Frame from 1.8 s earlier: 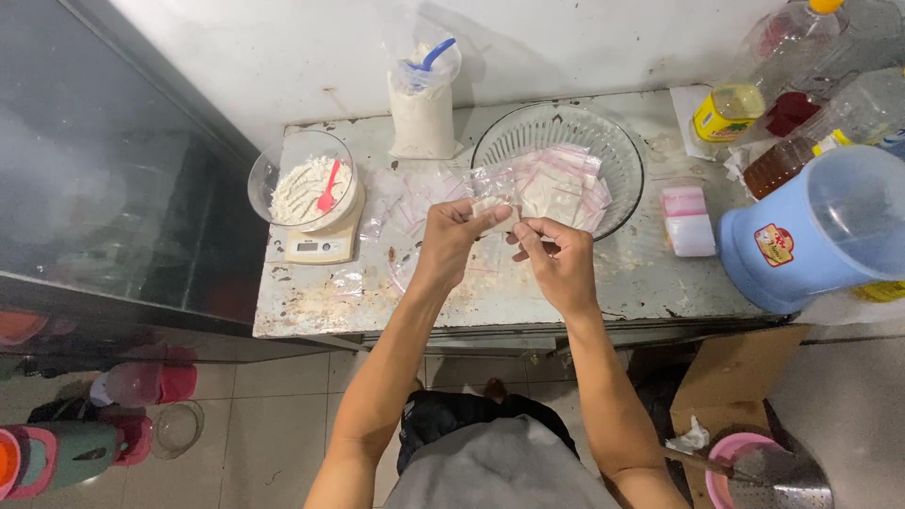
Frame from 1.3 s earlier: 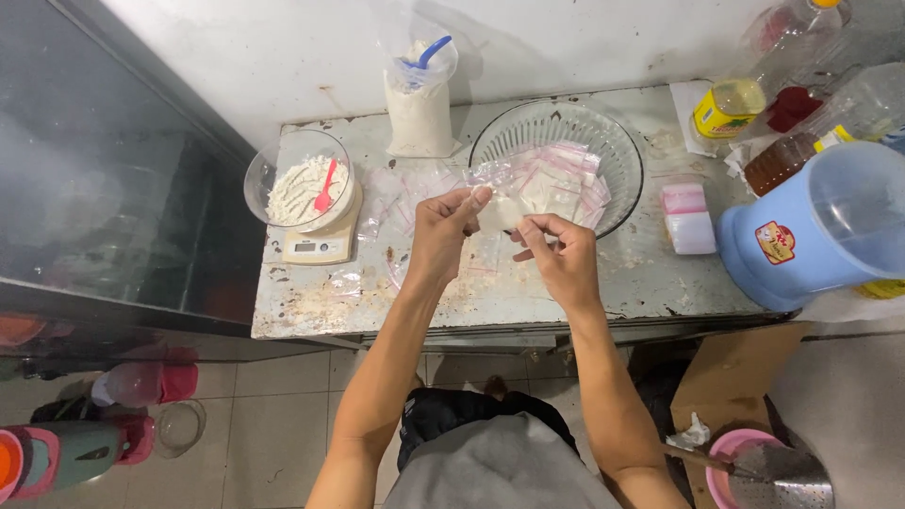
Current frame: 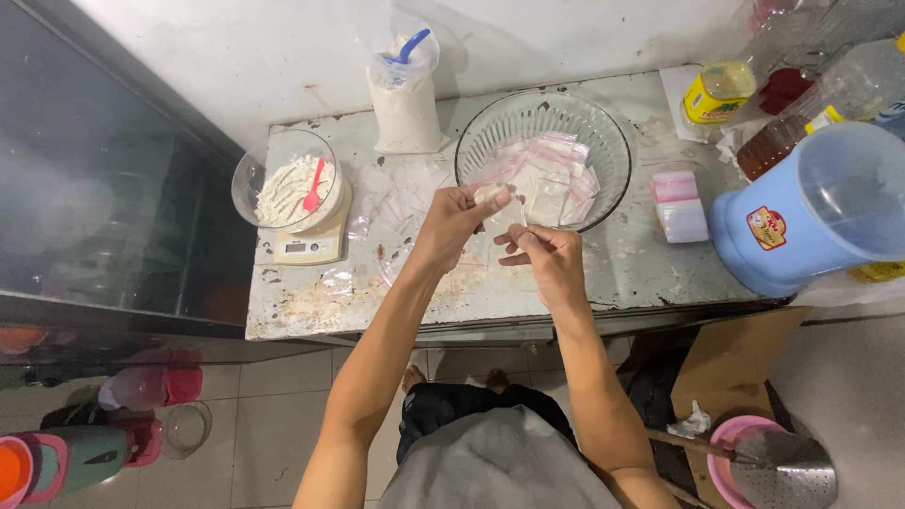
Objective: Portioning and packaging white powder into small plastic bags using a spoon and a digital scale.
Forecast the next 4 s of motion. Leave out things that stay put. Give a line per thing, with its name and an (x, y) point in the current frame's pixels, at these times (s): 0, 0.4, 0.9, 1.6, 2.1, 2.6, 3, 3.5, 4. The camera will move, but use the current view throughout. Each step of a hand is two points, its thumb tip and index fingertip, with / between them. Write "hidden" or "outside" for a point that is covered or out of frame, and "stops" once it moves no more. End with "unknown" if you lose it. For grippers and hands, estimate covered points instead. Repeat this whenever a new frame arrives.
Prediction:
small zip bag filled with white powder: (499, 209) (499, 209) (525, 207) (518, 210) (521, 211) (508, 210) (498, 211) (510, 205) (521, 197)
left hand: (512, 198)/(509, 195) (484, 186)/(494, 195) (506, 191)/(525, 201) (493, 196)/(508, 211) (503, 191)/(520, 199) (494, 183)/(507, 198) (521, 229)/(518, 216) (536, 228)/(529, 206) (543, 206)/(532, 189)
right hand: (512, 231)/(502, 236) (507, 231)/(497, 237) (503, 214)/(537, 182) (499, 205)/(518, 199) (548, 191)/(528, 195) (512, 222)/(506, 235) (513, 229)/(496, 240) (530, 230)/(510, 231) (534, 227)/(515, 235)

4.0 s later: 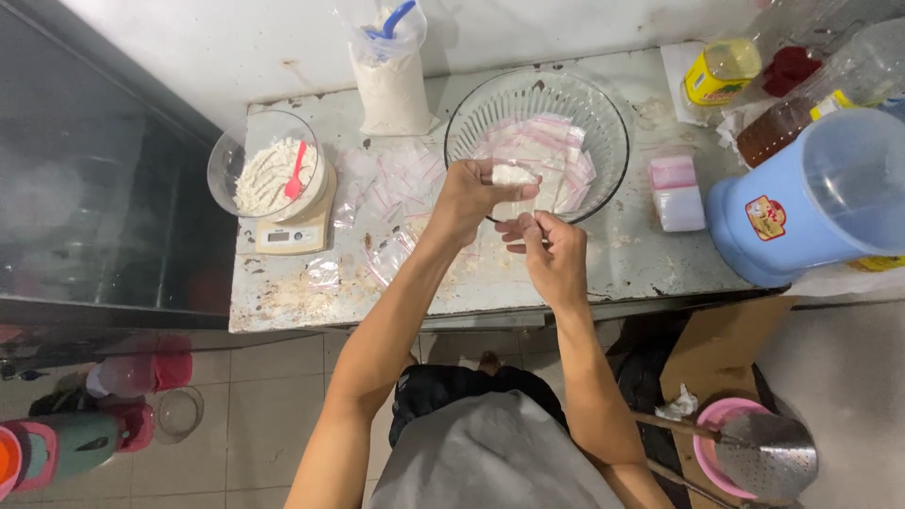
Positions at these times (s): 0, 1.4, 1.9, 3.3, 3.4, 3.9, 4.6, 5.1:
small zip bag filled with white powder: (513, 188) (519, 177) (513, 180) (515, 181) (509, 181) (499, 186) (523, 168) (531, 164)
left hand: (537, 197)/(525, 179) (517, 175)/(515, 165) (542, 195)/(540, 174) (492, 165)/(511, 163) (485, 162)/(503, 160) (472, 175)/(489, 174) (497, 140)/(517, 139) (537, 132)/(542, 133)
right hand: (527, 220)/(507, 228) (532, 197)/(519, 219) (523, 202)/(517, 227) (537, 170)/(518, 176) (526, 171)/(508, 177) (506, 175)/(484, 188) (564, 138)/(533, 131) (671, 111)/(631, 88)

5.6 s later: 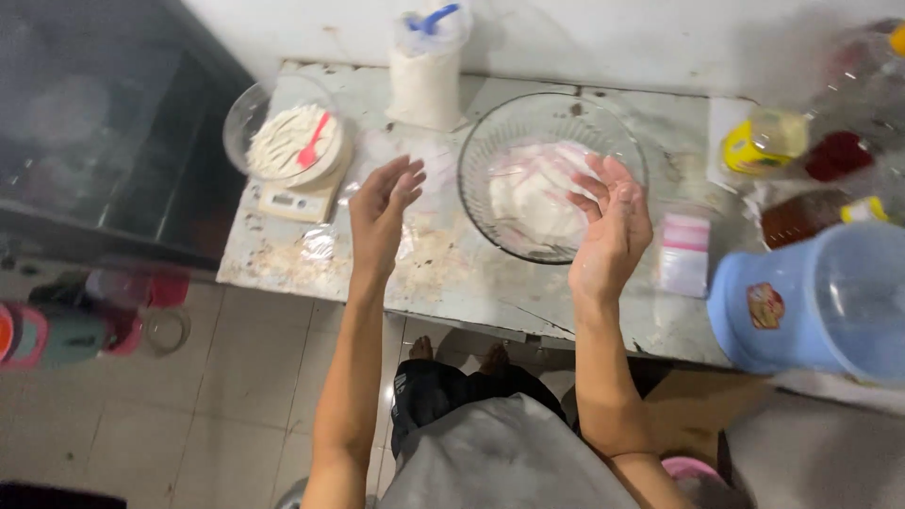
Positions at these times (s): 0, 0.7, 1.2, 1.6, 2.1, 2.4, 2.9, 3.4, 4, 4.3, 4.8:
small clear zip bag with pink seal: (391, 243) (400, 242) (394, 237) (375, 230) (393, 206) (391, 219) (373, 223) (336, 226) (327, 231) (336, 234) (349, 226)
left hand: (409, 175)/(407, 156) (380, 263)/(375, 246) (365, 246)/(361, 234) (349, 218)/(352, 212) (367, 186)/(367, 187) (358, 191)/(343, 185) (351, 212)/(357, 208) (304, 213)/(316, 214) (295, 219)/(303, 210) (312, 227)/(319, 225) (319, 215)/(329, 222)
right hand: (625, 191)/(607, 163) (392, 256)/(402, 240) (408, 238)/(404, 232) (385, 206)/(382, 203) (388, 212)/(387, 212) (388, 216)/(391, 216) (363, 221)/(365, 218) (320, 221)/(319, 222) (308, 225)/(303, 217) (315, 225)/(314, 222) (332, 221)/(330, 220)

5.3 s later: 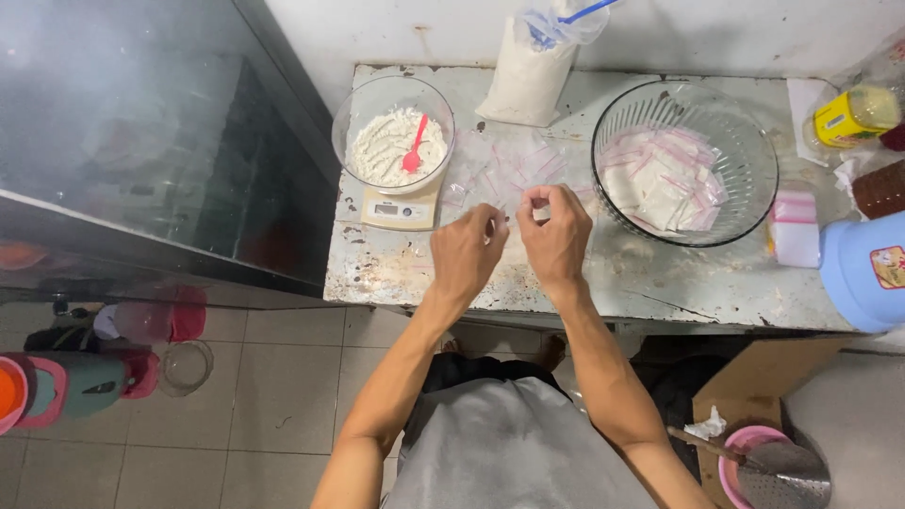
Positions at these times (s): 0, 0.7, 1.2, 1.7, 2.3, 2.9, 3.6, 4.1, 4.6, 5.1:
small clear zip bag with pink seal: (512, 221) (496, 209) (476, 208) (388, 206) (347, 239) (349, 243) (348, 246) (325, 252) (334, 248) (331, 241)
small red plastic spoon: (416, 148) (416, 148) (416, 148) (414, 145) (424, 151) (423, 150) (399, 111) (422, 115) (404, 114) (428, 120)
left hand: (503, 218)/(497, 222) (502, 214)/(495, 176) (484, 210)/(481, 190) (406, 208)/(384, 184) (368, 234)/(342, 215) (371, 240)/(347, 223) (369, 242)/(345, 224) (346, 248)/(321, 230) (357, 245)/(332, 225) (356, 235)/(330, 213)
right hand: (528, 200)/(529, 201) (506, 204)/(507, 197) (481, 205)/(482, 199) (412, 127)/(410, 125) (414, 137)/(414, 137) (420, 147)/(410, 142) (402, 114)/(405, 118) (422, 122)/(424, 124) (400, 122)/(400, 125) (424, 124)/(422, 122)

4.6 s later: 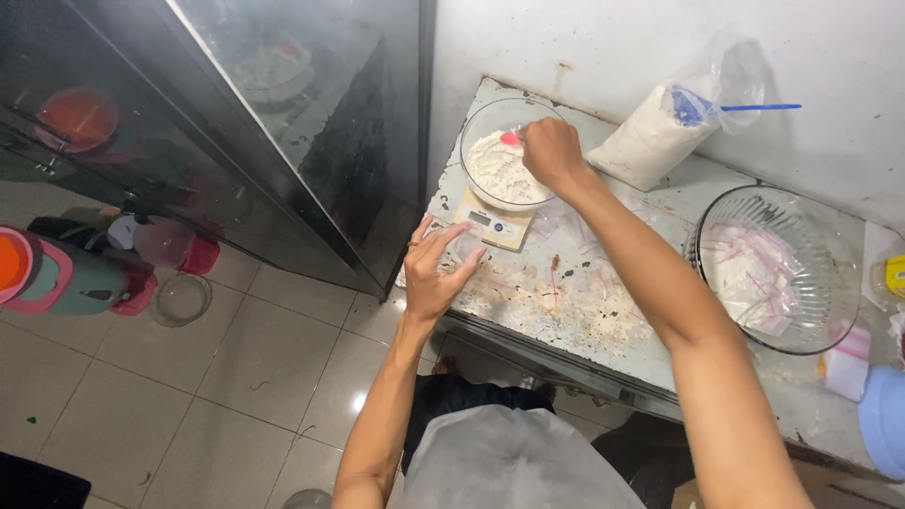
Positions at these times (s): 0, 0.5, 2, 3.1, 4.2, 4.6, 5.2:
small clear zip bag with pink seal: (464, 246) (459, 238) (505, 174) (448, 194) (481, 167) (509, 162) (506, 163)
small red plastic spoon: (516, 137) (537, 150) (549, 154) (536, 143) (528, 142) (539, 149) (551, 143)
left hand: (485, 250)/(472, 225) (483, 240)/(469, 212) (524, 182)/(509, 151) (468, 195)/(447, 169) (490, 178)/(471, 150) (521, 173)/(504, 146) (518, 171)/(501, 145)
right hand: (529, 146)/(525, 149) (552, 156)/(549, 153) (561, 165)/(550, 155) (552, 156)/(549, 156) (544, 151)/(533, 144) (556, 154)/(546, 158) (569, 144)/(562, 146)

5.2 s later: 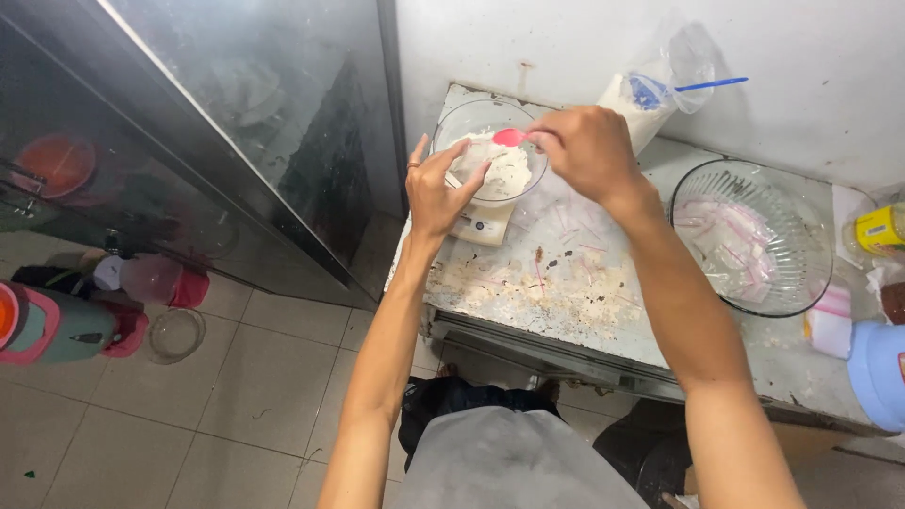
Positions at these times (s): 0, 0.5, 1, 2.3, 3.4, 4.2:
small clear zip bag with pink seal: (477, 158) (483, 161) (572, 174) (732, 227) (756, 254) (747, 243)
small red plastic spoon: (520, 137) (509, 180) (476, 172) stops
left hand: (489, 165)/(470, 141) (503, 167)/(483, 141) (584, 178)/(574, 150) (739, 211)/(735, 206) (773, 271)/(765, 259) (759, 261)/(755, 259)
right hand: (534, 134)/(527, 137) (526, 176)/(524, 171) (586, 176)/(588, 165) (752, 220)/(748, 223) (782, 239)/(778, 241) (768, 271)/(758, 265)

